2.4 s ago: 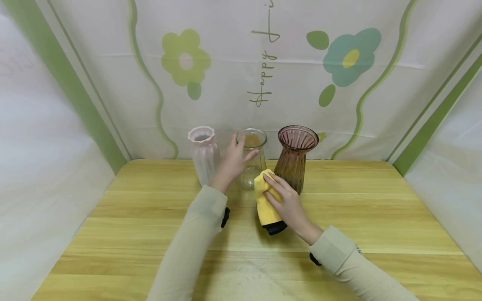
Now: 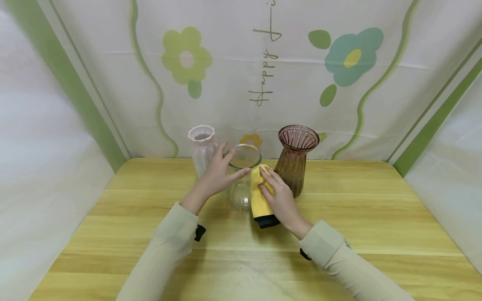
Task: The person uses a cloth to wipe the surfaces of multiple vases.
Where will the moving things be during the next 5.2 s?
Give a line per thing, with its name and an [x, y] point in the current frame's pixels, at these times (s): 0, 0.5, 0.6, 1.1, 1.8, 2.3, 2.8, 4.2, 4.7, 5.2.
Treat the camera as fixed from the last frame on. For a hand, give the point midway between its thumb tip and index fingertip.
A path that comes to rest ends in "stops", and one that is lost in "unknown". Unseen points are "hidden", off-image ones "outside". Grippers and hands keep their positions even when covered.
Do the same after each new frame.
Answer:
yellow cloth with black edge: [261, 196] [257, 198] [256, 199] [259, 199] [260, 203] [261, 207] [263, 210] [258, 200] [259, 206] [263, 211]
right hand: [259, 178] [256, 180] [256, 180] [257, 181] [258, 184] [259, 189] [259, 192] [256, 181] [256, 187] [257, 191]

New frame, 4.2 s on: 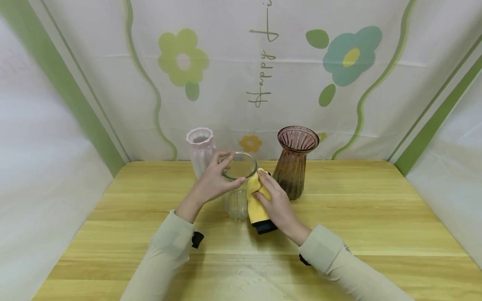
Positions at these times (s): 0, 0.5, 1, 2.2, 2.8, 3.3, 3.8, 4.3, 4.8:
yellow cloth with black edge: [258, 202] [259, 209] [263, 213] [264, 213] [260, 200] [261, 206] [263, 209] [261, 202] [266, 214]
right hand: [255, 183] [256, 189] [257, 193] [260, 194] [256, 181] [257, 189] [259, 191] [257, 183] [260, 195]

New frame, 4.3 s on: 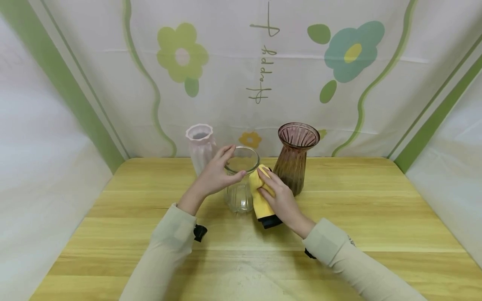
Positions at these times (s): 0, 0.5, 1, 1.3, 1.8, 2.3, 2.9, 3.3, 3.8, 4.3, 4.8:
yellow cloth with black edge: [261, 199] [266, 211] [261, 204] [260, 199] [263, 210] [259, 206] [262, 207] [263, 210] [260, 199] [264, 211] [261, 204]
right hand: [257, 180] [260, 192] [257, 186] [255, 182] [258, 192] [255, 187] [256, 188] [258, 191] [256, 182] [258, 194] [257, 187]

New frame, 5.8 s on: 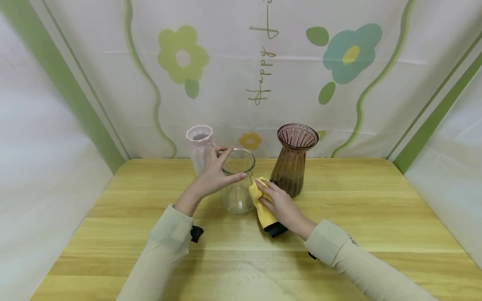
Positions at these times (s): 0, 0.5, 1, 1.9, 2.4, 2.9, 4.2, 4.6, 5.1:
yellow cloth with black edge: [264, 208] [259, 196] [260, 206] [259, 196] [262, 207] [258, 197] [257, 196] [257, 202] [259, 204]
right hand: [257, 191] [253, 180] [255, 189] [254, 179] [257, 189] [254, 181] [253, 179] [253, 187] [254, 188]

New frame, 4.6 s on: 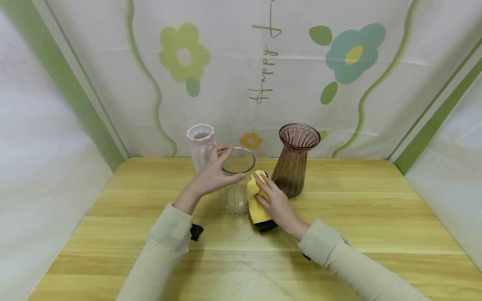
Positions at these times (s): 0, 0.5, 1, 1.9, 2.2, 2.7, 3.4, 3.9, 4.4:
right hand: [254, 187] [255, 188] [253, 182] [254, 180] [254, 181] [256, 189] [254, 181] [257, 191] [254, 177]

